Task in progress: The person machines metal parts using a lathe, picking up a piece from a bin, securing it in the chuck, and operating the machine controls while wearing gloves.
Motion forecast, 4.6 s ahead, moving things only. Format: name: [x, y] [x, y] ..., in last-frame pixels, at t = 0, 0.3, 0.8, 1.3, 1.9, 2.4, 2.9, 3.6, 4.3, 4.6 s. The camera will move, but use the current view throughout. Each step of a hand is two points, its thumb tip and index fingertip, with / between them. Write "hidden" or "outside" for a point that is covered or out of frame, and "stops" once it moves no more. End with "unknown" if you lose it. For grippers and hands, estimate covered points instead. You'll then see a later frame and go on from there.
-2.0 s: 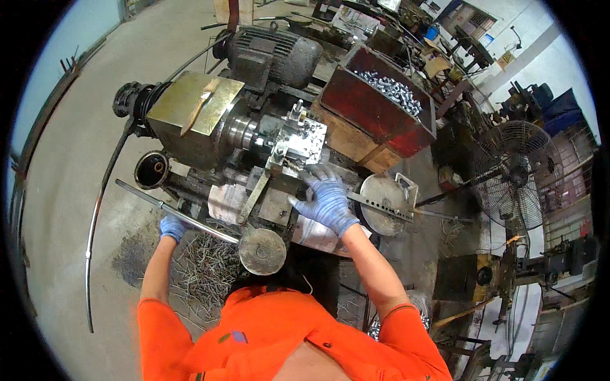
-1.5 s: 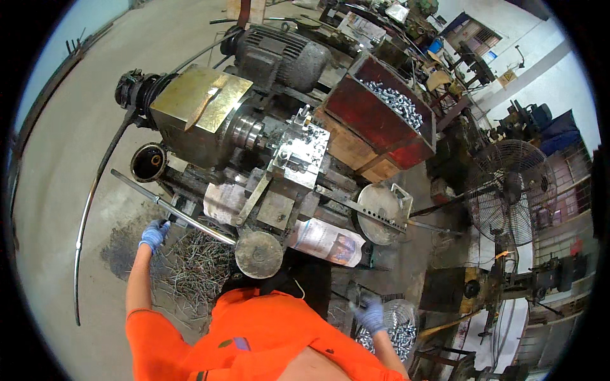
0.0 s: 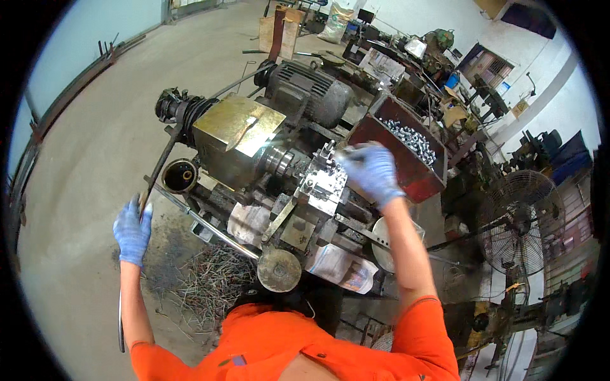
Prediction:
wooden-handled paintbrush: [242, 131] [242, 131] [232, 132] [285, 176] [274, 172] [243, 123] [241, 129] stops
long steel chuck clamping lever: [144, 200] [135, 221] [135, 221] [135, 221] [135, 221] [135, 221] [135, 221] [135, 221] [135, 221] [137, 214]
small metal fitting: hidden hidden hidden hidden hidden hidden hidden hidden [303, 171] [290, 170]
left hand: [148, 207]/[136, 197] [228, 152]/[221, 130] [225, 145]/[223, 131] [283, 183]/[280, 175] [269, 178]/[269, 168] [226, 137]/[224, 127] [177, 118]/[175, 126] [161, 140]/[161, 132] [118, 207]/[115, 203] [123, 234]/[122, 233]
right hand: [335, 156]/[348, 159] [408, 165]/[419, 154] [386, 262]/[392, 258] [382, 274]/[387, 269] [389, 278]/[393, 274] [411, 311]/[416, 315] [392, 359]/[393, 365] [386, 355]/[387, 356] [301, 198]/[309, 180] [282, 186]/[295, 174]

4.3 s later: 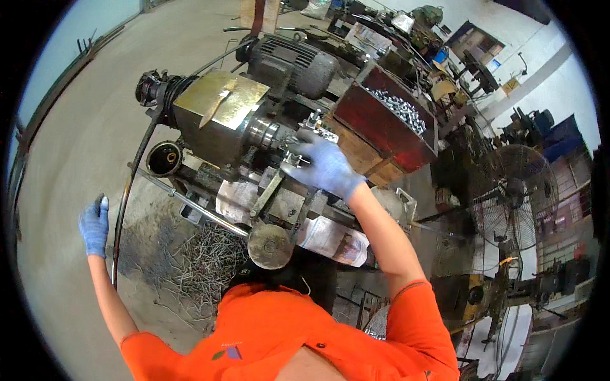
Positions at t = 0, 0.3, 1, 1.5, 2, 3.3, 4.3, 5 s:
long steel chuck clamping lever: [126, 195] [125, 205] [121, 214] [99, 179] [105, 208] [101, 204] stops
steel carriage feed lever with disc: [437, 230] [437, 230] [437, 230] [437, 230] [437, 230] [437, 230] [437, 230] [422, 244]
small metal fitting: [291, 143] [280, 143] hidden hidden hidden hidden [271, 145] [271, 145]
left hand: [105, 199]/[102, 196] [112, 227]/[112, 226] [123, 248]/[115, 245] [82, 211]/[80, 208] [103, 226]/[103, 222] [152, 216]/[142, 206] [180, 209]/[178, 207] [144, 174]/[147, 182]
right hand: [290, 171]/[297, 152] [270, 160]/[283, 147] [256, 122]/[267, 122] [286, 121]/[289, 120] [291, 119]/[295, 115] [271, 128]/[278, 121] [414, 248]/[417, 248] [419, 251]/[429, 249]

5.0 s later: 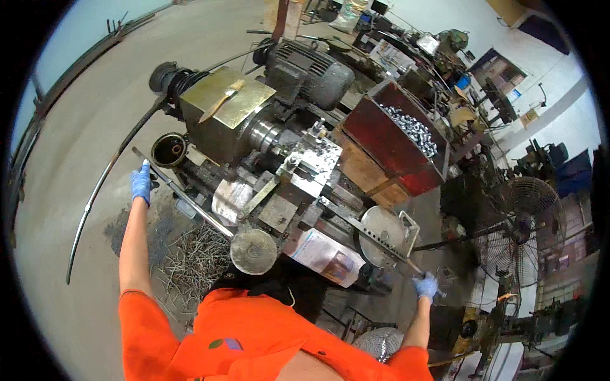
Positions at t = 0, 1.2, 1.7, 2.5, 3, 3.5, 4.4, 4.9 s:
steel carriage feed lever with disc: [419, 271] [396, 315] [394, 314] [393, 314] [391, 316] [390, 317] [387, 319] [391, 307]
left hand: [148, 159]/[150, 168] [160, 159]/[162, 166] [160, 160]/[163, 167] [160, 160]/[162, 166] [160, 159]/[164, 163] [160, 158]/[163, 162] stops
right hand: [414, 278]/[426, 277] [393, 357]/[398, 360] [390, 357]/[398, 362] [388, 360]/[394, 363] [386, 361]/[392, 364] [384, 362]/[390, 367] [379, 362]/[388, 366] [380, 326]/[390, 331]

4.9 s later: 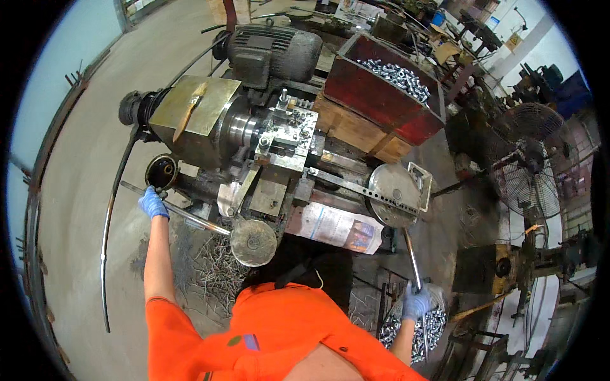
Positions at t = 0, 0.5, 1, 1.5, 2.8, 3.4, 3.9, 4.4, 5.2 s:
wooden-handled paintbrush: [190, 110] [190, 110] [190, 110] [190, 110] [190, 110] [186, 115] [251, 144] [187, 110] [185, 113]
long steel chuck clamping lever: [109, 209] [109, 209] [109, 209] [109, 209] [126, 214] [115, 221] stops
steel carriage feed lever with disc: [415, 267] [437, 211] [450, 206] stops
left hand: [151, 187]/[155, 188] [158, 188]/[161, 192] [190, 215]/[185, 214] [196, 219]/[190, 219] [135, 223]/[123, 217] [189, 133]/[185, 122] [246, 155]/[245, 148] [182, 125]/[178, 116] [132, 148]/[135, 156]
right hand: [412, 285]/[424, 288] [438, 213]/[451, 209] [410, 248]/[421, 248] [412, 214]/[418, 213] [257, 127]/[282, 127] [382, 180]/[389, 171] [392, 223]/[397, 218] [416, 243]/[422, 242] [402, 313]/[406, 321]

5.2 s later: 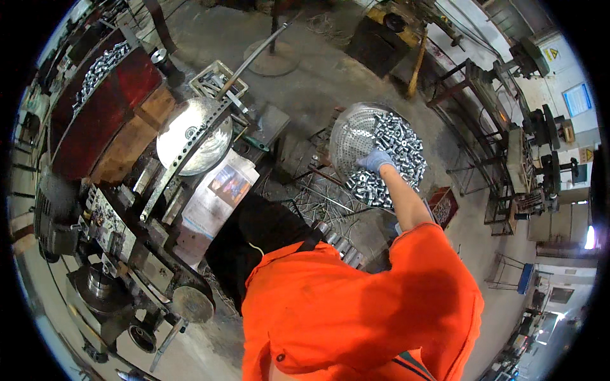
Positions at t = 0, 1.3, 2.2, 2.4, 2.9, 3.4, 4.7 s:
steel carriage feed lever with disc: [252, 57] [252, 57] [252, 57] [252, 57] [252, 57] [263, 59] [328, 105]
lathe carriage with shiny tool block: [108, 224] [108, 224] [108, 224] [108, 224] [108, 224] [108, 224] [107, 241]
left hand: [117, 372]/[124, 368] outside outside outside [183, 336]/[182, 337] [179, 338]/[176, 338] [152, 343]/[157, 341]
right hand: [356, 161]/[371, 158] [116, 286]/[108, 266] [94, 292]/[98, 269] [95, 292]/[97, 268] [109, 165]/[121, 156] [263, 69]/[259, 51] [382, 128]/[392, 121]

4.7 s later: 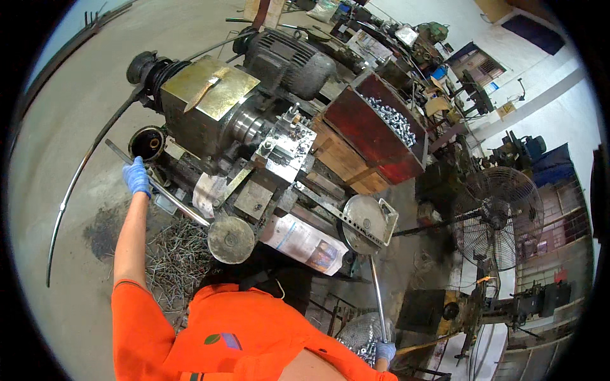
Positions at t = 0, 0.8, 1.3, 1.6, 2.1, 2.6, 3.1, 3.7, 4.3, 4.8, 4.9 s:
steel cross-slide lever with round hub: [162, 190] [162, 190] [157, 190] [155, 189] [152, 188] [150, 187] [150, 187] [150, 188] [153, 194] stops
steel carriage feed lever with disc: [378, 298] [376, 298] [373, 298] [370, 300] [369, 302] [366, 302] [365, 302] [368, 299] [402, 248] [409, 249] [409, 249]
lathe carriage with shiny tool block: [286, 148] [286, 146] [284, 142] [280, 143] [277, 143] [275, 143] [273, 143] [271, 143] [276, 153] stops
left hand: [139, 156]/[140, 163] [138, 155]/[140, 163] [136, 156]/[138, 161] [136, 156]/[138, 160] [134, 156]/[137, 159] [133, 155]/[136, 158] [133, 154]/[136, 157] [132, 156]/[136, 159] [137, 161]/[140, 163] [161, 195]/[155, 191] [166, 196]/[158, 194]
right hand: [379, 341]/[386, 344] [376, 343]/[382, 347] [374, 342]/[379, 348] [372, 344]/[376, 350] [370, 346]/[375, 351] [367, 349]/[372, 351] [365, 350]/[369, 354] [364, 330]/[372, 333] [398, 249]/[411, 247] [367, 272]/[375, 271] [362, 279]/[368, 280]

